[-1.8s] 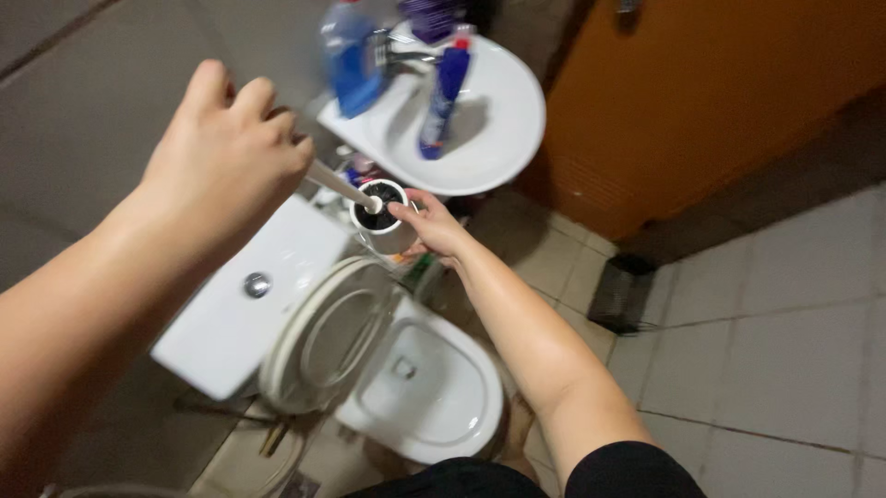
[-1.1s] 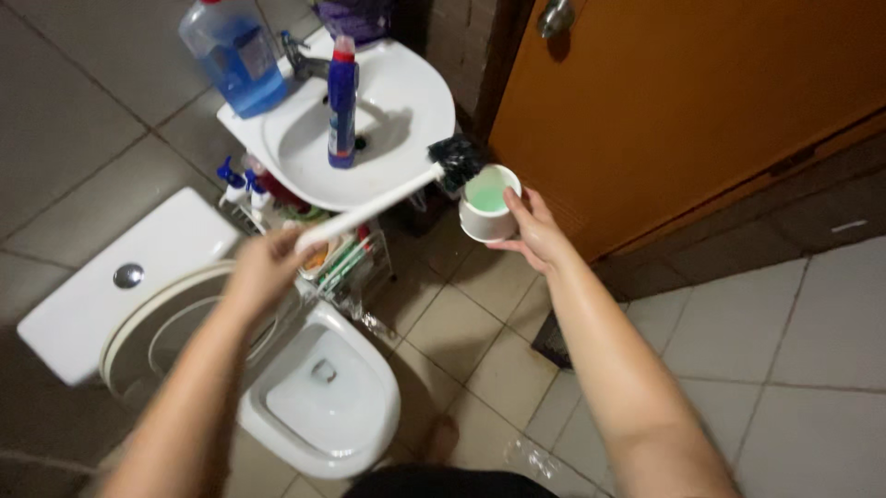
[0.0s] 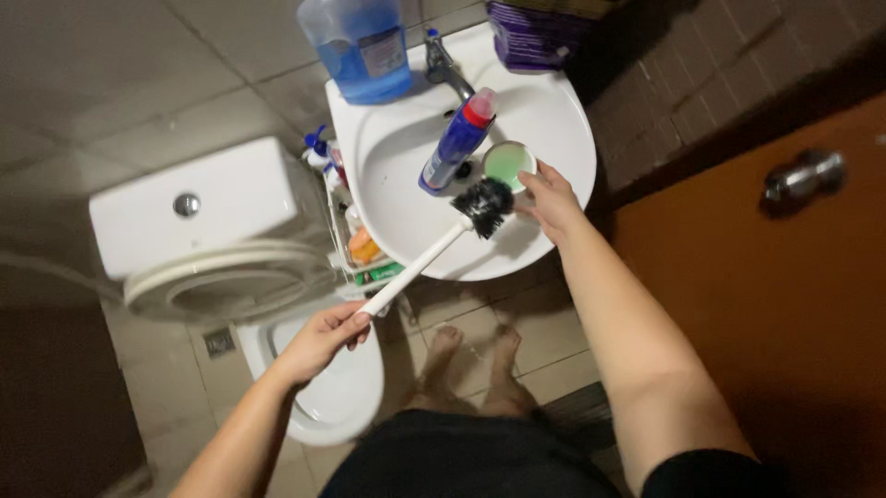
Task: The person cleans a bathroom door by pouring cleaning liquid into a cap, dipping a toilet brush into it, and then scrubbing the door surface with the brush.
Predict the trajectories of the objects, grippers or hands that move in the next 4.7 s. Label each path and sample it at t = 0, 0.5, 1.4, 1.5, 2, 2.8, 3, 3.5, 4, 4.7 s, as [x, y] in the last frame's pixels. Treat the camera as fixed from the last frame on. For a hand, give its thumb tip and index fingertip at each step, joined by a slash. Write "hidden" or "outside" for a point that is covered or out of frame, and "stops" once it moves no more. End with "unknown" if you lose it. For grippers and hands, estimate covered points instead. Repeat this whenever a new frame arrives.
white toilet brush with black bristles: [432, 253] [425, 284] [375, 301] [363, 299] [333, 304] [366, 235] [389, 217] [447, 183] [458, 173] [452, 205]
white toilet brush holder cup: [508, 172] [481, 186] [489, 191] [489, 191] [489, 191] [489, 191] [489, 191] [489, 191] [499, 158] [499, 160]
dark blue toilet cleaner bottle: [457, 142] [457, 142] [440, 148] [387, 135] [181, 178] stops
chrome faucet lever: [439, 41] [439, 41] [439, 41] [439, 41] [439, 41] [428, 42] [455, 51] [464, 58] stops
left hand: [366, 314]/[383, 308] [396, 348]/[399, 336] [344, 354]/[347, 334] [333, 350]/[339, 330] [310, 338]/[315, 317] [335, 288]/[334, 270] [358, 273]/[351, 252] [417, 212]/[426, 194] [427, 188]/[433, 178] [435, 227]/[430, 217]
right hand: [522, 175]/[525, 160] [492, 181]/[498, 167] [406, 190]/[428, 104] [346, 184]/[342, 95] [139, 222]/[116, 142] [407, 75]/[407, 54] [462, 65]/[459, 46] [515, 175]/[514, 175] [502, 169]/[513, 132] [498, 180]/[512, 132]

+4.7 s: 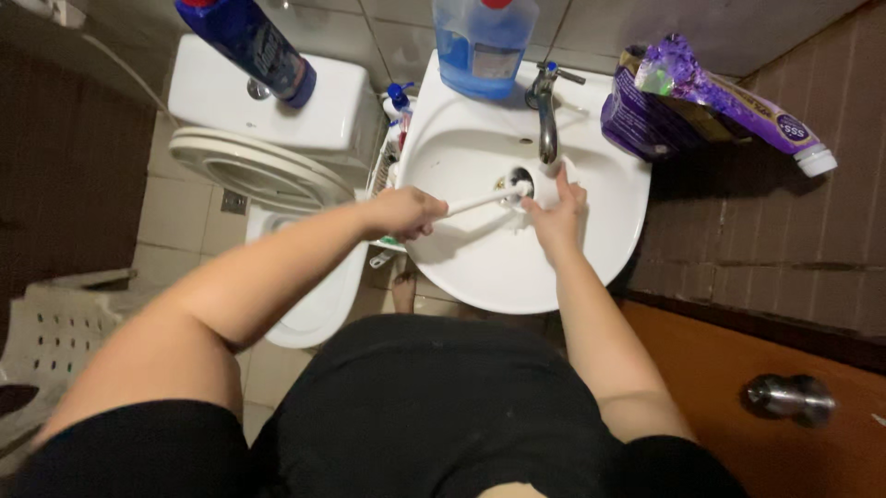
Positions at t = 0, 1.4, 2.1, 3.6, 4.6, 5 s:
white toilet brush with black bristles: [468, 205] [483, 185] [465, 205] [433, 196] [457, 189] [469, 191]
white toilet brush holder cup: [533, 188] [531, 190] [527, 192] [498, 193] [478, 199] [472, 209]
left hand: [442, 216]/[443, 204] [442, 186]/[455, 178] [442, 202]/[430, 220] [391, 213]/[401, 200] [458, 185]/[474, 164] [464, 198]/[485, 159]
right hand: [523, 205]/[561, 169] [529, 204]/[561, 181] [520, 207]/[556, 168] [518, 203]/[532, 182] [497, 218]/[500, 197] [476, 212]/[479, 199]

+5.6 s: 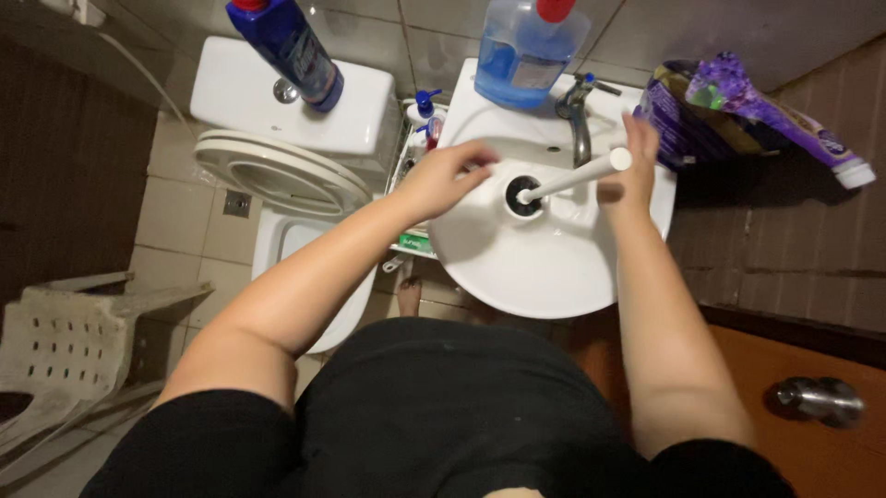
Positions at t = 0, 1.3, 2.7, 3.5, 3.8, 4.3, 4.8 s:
clear bottle of blue liquid: [527, 55] [455, 124] [154, 425] [121, 418] [102, 421] [23, 482] [20, 481]
red bottle cap: [555, 8] [533, 59] [194, 336] [200, 217] [197, 284] [166, 293] [168, 294]
left hand: [488, 174]/[493, 161] [433, 136]/[416, 128] [113, 482]/[121, 463] [76, 485]/[93, 478] [64, 481]/[73, 478] outside outside
right hand: [613, 144]/[629, 112] [485, 11]/outside [95, 448]/[58, 452] [69, 274]/[68, 248] [81, 327]/[101, 349] [99, 381]/[58, 353] [107, 373]/[70, 349]

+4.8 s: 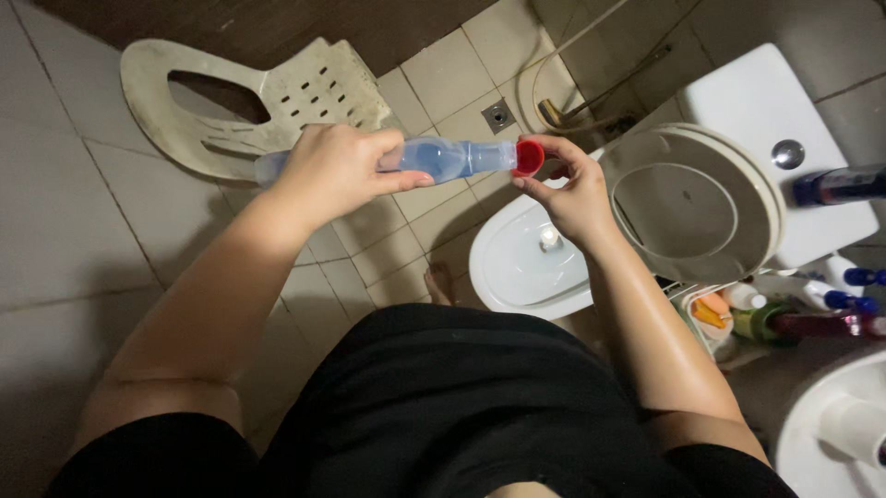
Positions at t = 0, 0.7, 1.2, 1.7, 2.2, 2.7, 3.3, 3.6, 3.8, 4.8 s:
clear bottle of blue liquid: [401, 160] [393, 159] [370, 112] [295, 122] [291, 116] [299, 126] [300, 119] [293, 143] [290, 146] [306, 107]
red bottle cap: [527, 156] [518, 151] [480, 153] [471, 33] [424, 91] [404, 117] [499, 40] [406, 99] [404, 112] [480, 27]
left hand: [429, 187]/[381, 167] [420, 184]/[373, 168] [364, 132]/[344, 130] [289, 149]/[270, 141] [287, 142]/[269, 132] [296, 149]/[272, 151] [296, 142]/[273, 134] [321, 151]/[286, 155] [323, 150]/[282, 158] [297, 128]/[280, 130]
right hand: [515, 182]/[526, 144] [506, 177]/[514, 138] [479, 172]/[478, 143] [463, 50]/[469, 29] [423, 111]/[426, 87] [403, 140]/[404, 111] [491, 59]/[498, 25] [406, 121]/[402, 87] [405, 133]/[400, 99] [474, 53]/[479, 17]

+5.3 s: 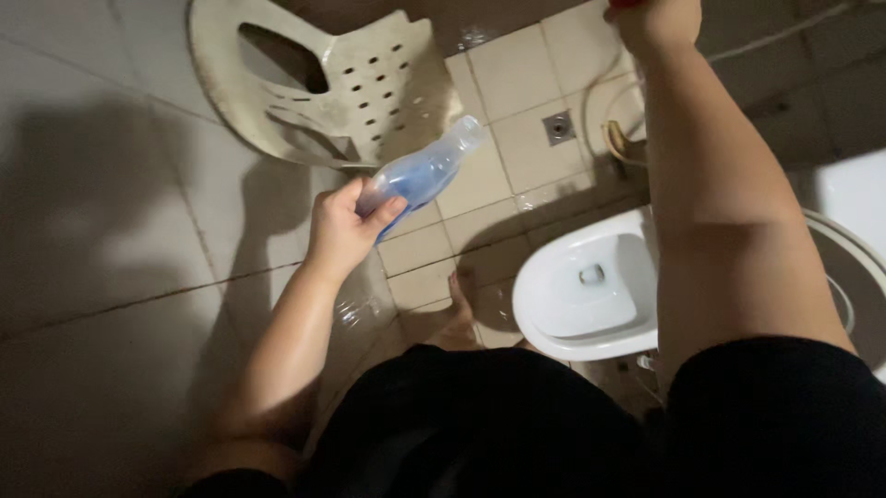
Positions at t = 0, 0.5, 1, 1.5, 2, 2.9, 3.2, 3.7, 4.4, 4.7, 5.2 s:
clear bottle of blue liquid: [415, 177] [414, 180] [475, 201] [471, 226] [470, 222] [561, 264] [595, 268] [626, 274] [618, 328] [615, 330] [604, 334]
red bottle cap: [638, 177] [652, 248] [662, 302] [601, 262] [554, 310] [624, 317] [614, 340] [603, 359] [564, 402] [475, 487] [402, 493]
left hand: [403, 200]/[383, 196] [400, 198]/[389, 189] [454, 221]/[431, 210] [453, 249]/[431, 234] [452, 243]/[427, 236] [553, 278]/[532, 248] [588, 293]/[575, 249] [605, 298]/[617, 250] [603, 310]/[609, 277] [604, 312]/[609, 288] [591, 317]/[600, 286]

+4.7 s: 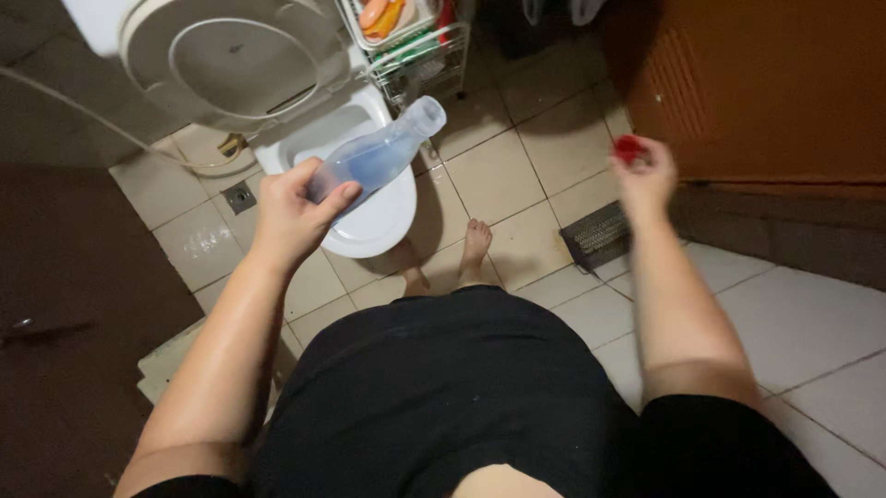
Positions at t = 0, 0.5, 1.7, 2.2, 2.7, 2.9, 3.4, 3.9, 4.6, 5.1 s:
clear bottle of blue liquid: [370, 162] [380, 169] [359, 194] [358, 197] [383, 210] [377, 218] [342, 198] [341, 198] [351, 189] [339, 187]
red bottle cap: [630, 149] [672, 208] [730, 297] [636, 295] [576, 231] [501, 217] [462, 197] [459, 196] [496, 186] [492, 145]
left hand: [357, 187]/[335, 189] [368, 196]/[339, 199] [343, 217]/[309, 215] [340, 220]/[307, 217] [363, 232]/[332, 220] [381, 242]/[351, 218] [367, 225]/[329, 201] [368, 224]/[326, 203] [354, 213]/[317, 204] [329, 217]/[290, 219]
right hand: [613, 164]/[635, 143] [660, 214]/[684, 203] [696, 308]/[714, 315] [621, 303]/[653, 303] [561, 244]/[582, 222] [495, 233]/[510, 203] [459, 216]/[462, 181] [454, 214]/[458, 178] [497, 204]/[498, 176] [478, 169]/[484, 131]

